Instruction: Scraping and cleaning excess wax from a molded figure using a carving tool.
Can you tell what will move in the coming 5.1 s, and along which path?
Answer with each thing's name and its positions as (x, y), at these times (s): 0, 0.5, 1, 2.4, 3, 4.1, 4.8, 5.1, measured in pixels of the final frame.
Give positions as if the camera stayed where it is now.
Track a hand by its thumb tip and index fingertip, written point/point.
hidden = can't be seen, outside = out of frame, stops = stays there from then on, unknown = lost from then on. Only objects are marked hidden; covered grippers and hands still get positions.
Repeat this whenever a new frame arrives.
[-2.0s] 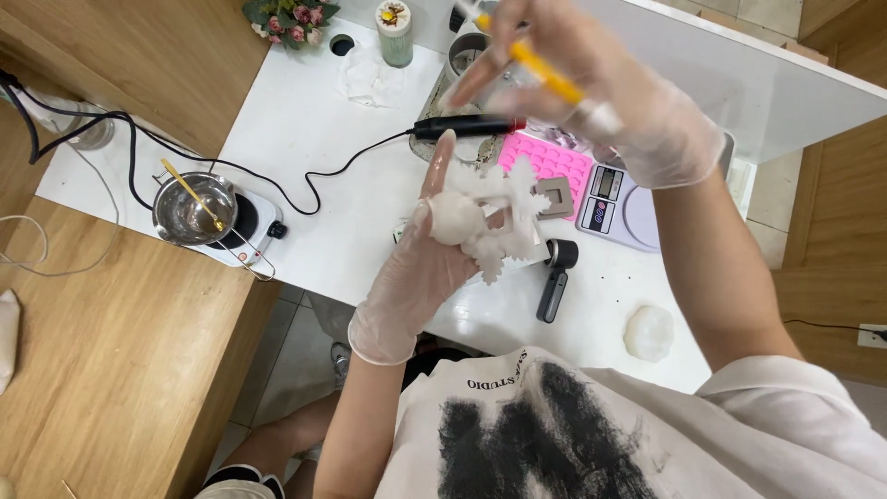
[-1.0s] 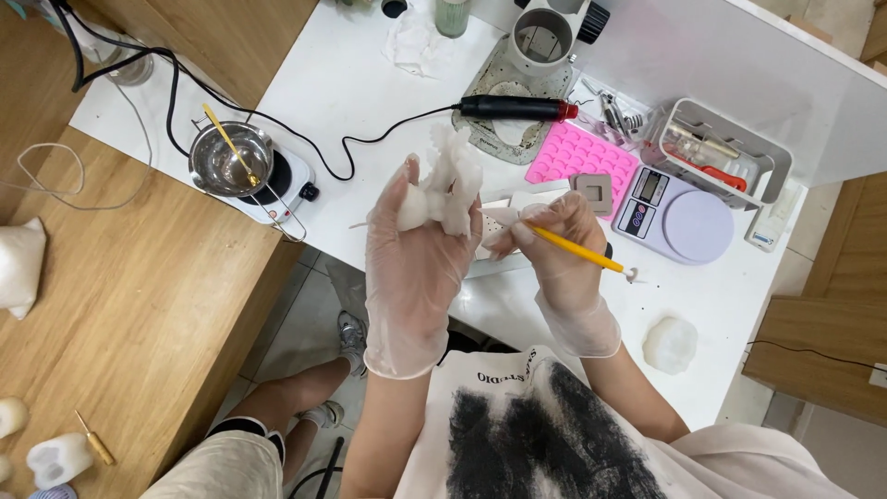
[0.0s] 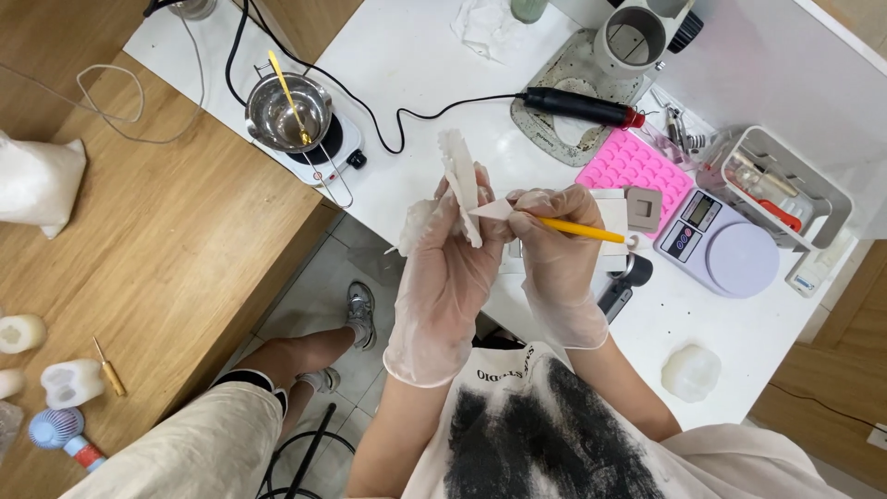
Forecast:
white molded wax figure: (448, 198) (397, 197) (374, 188) (288, 145) (286, 140) (283, 134) stops
yellow-handled carving tool: (557, 225) (506, 215) (477, 203) (344, 135) (352, 136) (346, 126) (338, 120) (336, 119)
left hand: (446, 196)/(465, 164) (393, 197)/(411, 167) (362, 183)/(378, 156) (281, 149)/(291, 137) (277, 140)/(293, 126) (274, 137)/(289, 121) stops
right hand: (515, 217)/(544, 211) (467, 206)/(492, 204) (438, 191)/(459, 191) (309, 128)/(326, 130) (316, 132)/(333, 132) (313, 121)/(328, 122) (302, 117)/(318, 116) (298, 116)/(315, 115)

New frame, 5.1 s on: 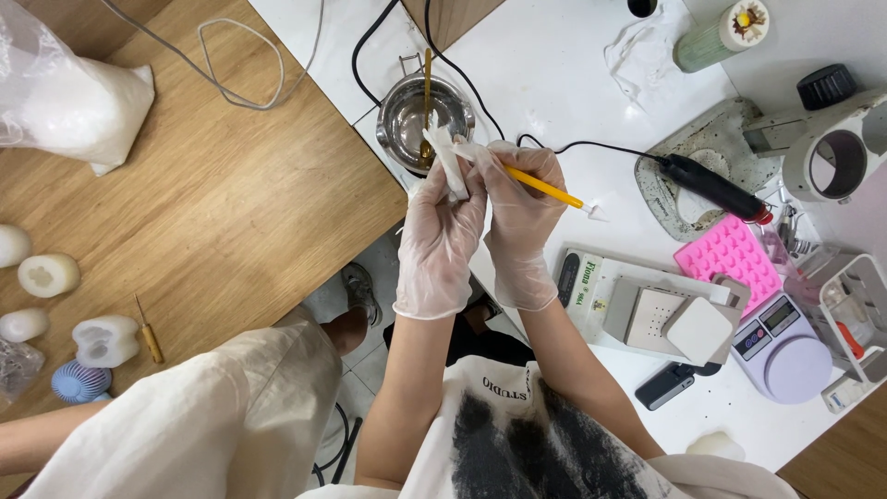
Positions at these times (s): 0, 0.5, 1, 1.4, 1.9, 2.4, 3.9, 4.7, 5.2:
white molded wax figure: (445, 161) (444, 160) (445, 157) (446, 158) (362, 176) (391, 189) (405, 206) (380, 208) (409, 195)
yellow-handled carving tool: (531, 180) (528, 176) (529, 175) (524, 166) (512, 155) (510, 156) (544, 168) (577, 184) (555, 227)
left hand: (433, 161)/(453, 153) (432, 160)/(452, 150) (434, 157)/(454, 146) (438, 158)/(456, 145) (380, 170)/(359, 157) (415, 191)/(404, 173) (424, 202)/(406, 193) (398, 202)/(376, 192) (419, 195)/(408, 171)
right hand: (486, 160)/(507, 167) (484, 156)/(504, 163) (486, 149)/(505, 162) (492, 140)/(507, 154) (477, 132)/(488, 152) (479, 140)/(489, 157) (509, 146)/(523, 169) (543, 159)/(554, 177) (521, 208)/(532, 211)

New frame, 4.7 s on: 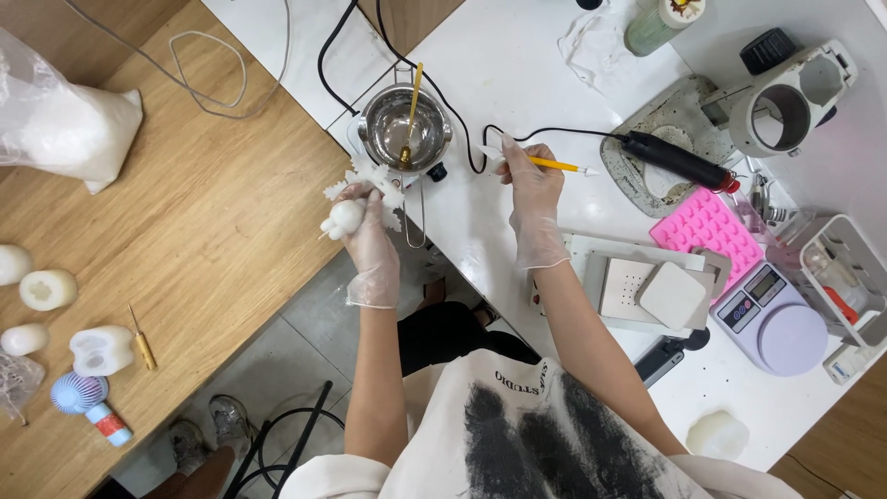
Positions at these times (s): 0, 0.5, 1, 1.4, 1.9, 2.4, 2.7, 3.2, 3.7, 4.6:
white molded wax figure: (360, 201) (381, 176) (415, 173) (415, 170) (412, 159) (404, 153) (396, 149) (395, 148) (398, 156) (498, 179)
yellow-handled carving tool: (541, 162) (516, 192) (519, 203) (515, 193) (512, 184) (509, 172) (517, 170) (517, 168) (539, 173) (635, 182)
left hand: (377, 195)/(356, 186) (389, 174)/(379, 155) (414, 178)/(422, 151) (419, 175)/(413, 151) (415, 158)/(413, 137) (412, 156)/(406, 135) (413, 153)/(397, 132) (416, 152)/(402, 129) (424, 157)/(413, 131) (512, 213)/(465, 108)
right hand: (506, 141)/(520, 158) (482, 177)/(493, 180) (480, 187)/(495, 191) (482, 173)/(495, 180) (476, 165)/(492, 171) (478, 151)/(490, 160) (483, 148)/(495, 159) (482, 151)/(497, 159) (508, 151)/(519, 164) (602, 151)/(608, 166)

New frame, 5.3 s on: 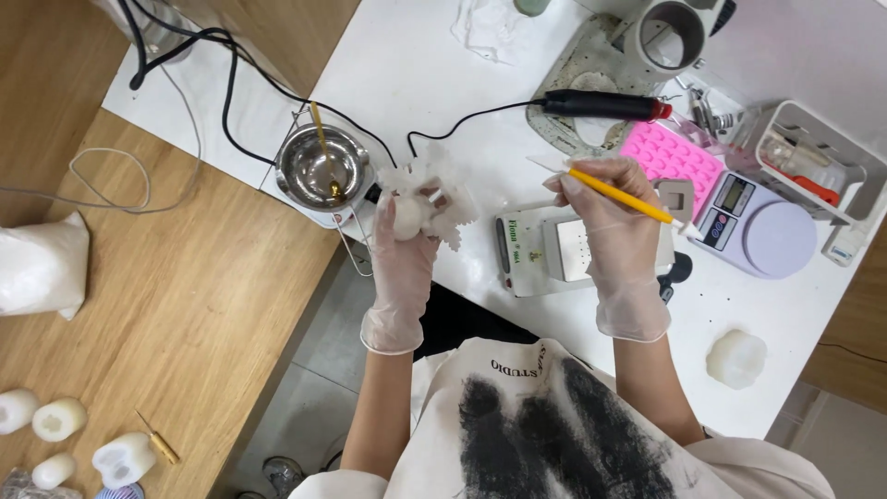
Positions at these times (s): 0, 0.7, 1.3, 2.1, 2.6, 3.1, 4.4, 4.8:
white molded wax figure: (423, 200) (582, 210) (587, 211) (598, 218) (608, 213) (599, 212) (310, 163) (348, 168)
yellow-handled carving tool: (610, 191) (719, 264) (676, 253) (685, 237) (677, 234) (690, 228) (455, 193) (421, 158)
left hand: (385, 199)/(413, 179) (562, 211)/(569, 182) (593, 229)/(571, 178) (611, 232)/(589, 196) (618, 227)/(595, 192) (606, 218)/(584, 191) (294, 164)/(293, 151) (342, 167)/(322, 149)
right hand: (573, 177)/(583, 170) (679, 243)/(684, 234) (639, 241)/(659, 241) (657, 231)/(676, 234) (650, 231)/(668, 228) (661, 222)/(675, 224) (428, 186)/(432, 189) (386, 160)/(401, 166)

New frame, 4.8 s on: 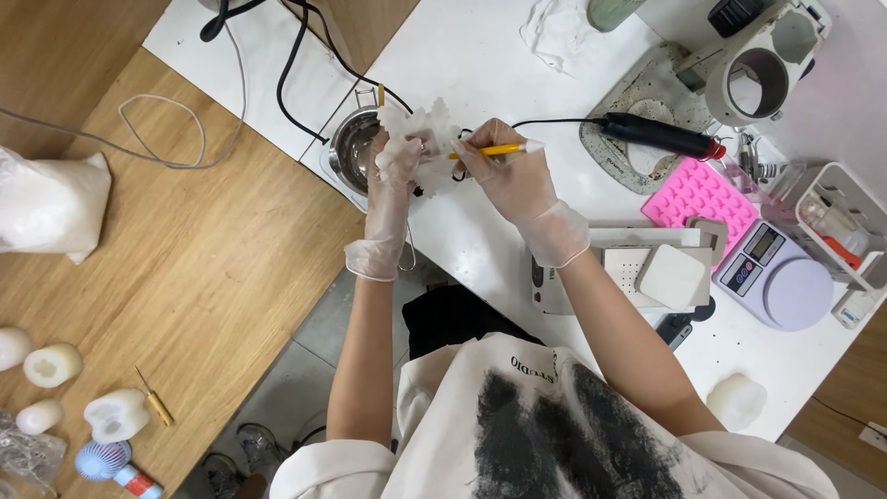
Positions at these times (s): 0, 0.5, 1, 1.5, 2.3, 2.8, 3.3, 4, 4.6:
white molded wax figure: (414, 148) (401, 154) (358, 142) (332, 125) (359, 131) (363, 131) (362, 131) (368, 137) (369, 133)
yellow-handled carving tool: (492, 151) (456, 146) (390, 114) (362, 102) (397, 101) (398, 105) (398, 100) (413, 126) (412, 131)
left hand: (415, 145)/(389, 126) (404, 159)/(380, 144) (357, 138)/(331, 124) (332, 125)/(310, 118) (360, 127)/(334, 113) (365, 127)/(344, 114) (357, 129)/(338, 114) (375, 131)/(349, 112) (372, 138)/(368, 126)
right hand: (459, 147)/(470, 155) (424, 156)/(438, 161) (368, 134)/(378, 128) (344, 116)/(350, 104) (371, 121)/(387, 114) (369, 122)/(390, 118) (373, 119)/(397, 114) (392, 144)/(398, 133) (395, 150)/(395, 140)

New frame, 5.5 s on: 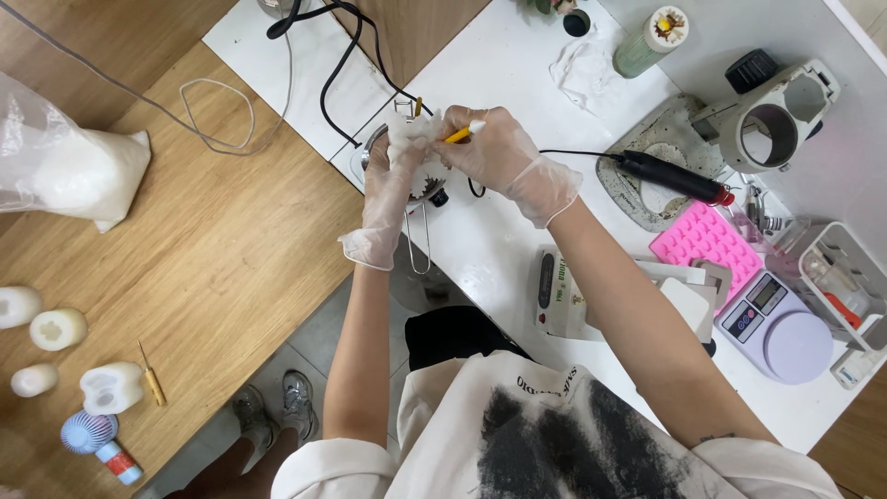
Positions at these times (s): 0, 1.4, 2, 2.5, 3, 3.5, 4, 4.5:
yellow-handled carving tool: (456, 136) (454, 140) (450, 134) (448, 140) (470, 134) (462, 129) (440, 132) (436, 134)
left hand: (420, 142)/(410, 131) (409, 137)/(382, 133) (406, 134)/(406, 134) (408, 134)/(404, 133) (421, 133)/(426, 134) (419, 130)/(422, 136) (406, 137)/(411, 140) (404, 138)/(408, 142)
right hand: (432, 148)/(439, 139) (433, 150)/(441, 142) (427, 145)/(432, 139) (427, 155)/(435, 145) (445, 138)/(462, 133) (439, 131)/(453, 128) (421, 136)/(437, 133) (421, 138)/(435, 134)

